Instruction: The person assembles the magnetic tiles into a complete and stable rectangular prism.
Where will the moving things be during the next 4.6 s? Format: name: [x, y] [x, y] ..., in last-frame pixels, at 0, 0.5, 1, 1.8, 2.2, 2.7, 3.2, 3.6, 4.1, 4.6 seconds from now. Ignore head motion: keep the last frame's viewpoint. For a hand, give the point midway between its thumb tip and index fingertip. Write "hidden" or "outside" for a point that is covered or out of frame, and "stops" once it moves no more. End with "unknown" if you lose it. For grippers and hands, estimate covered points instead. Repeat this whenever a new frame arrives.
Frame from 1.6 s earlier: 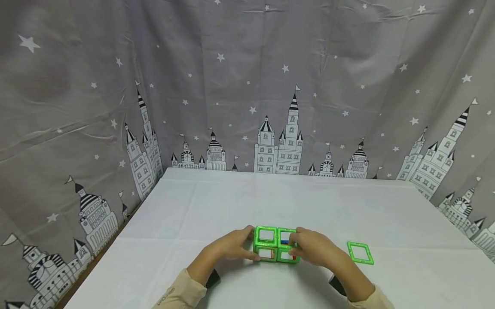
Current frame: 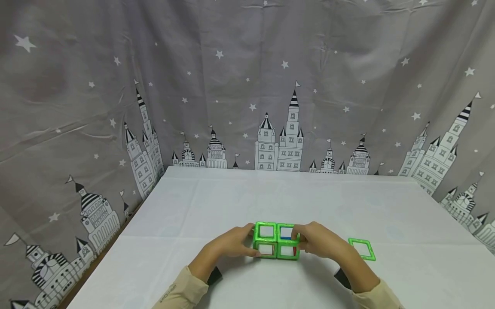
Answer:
green square magnetic tile: [362, 249] [362, 249] [362, 249] [361, 249] [337, 238] [308, 241] [302, 241] stops
right hand: [287, 246] [287, 243] [323, 236] [345, 242] [322, 238] [294, 236] [291, 238] stops

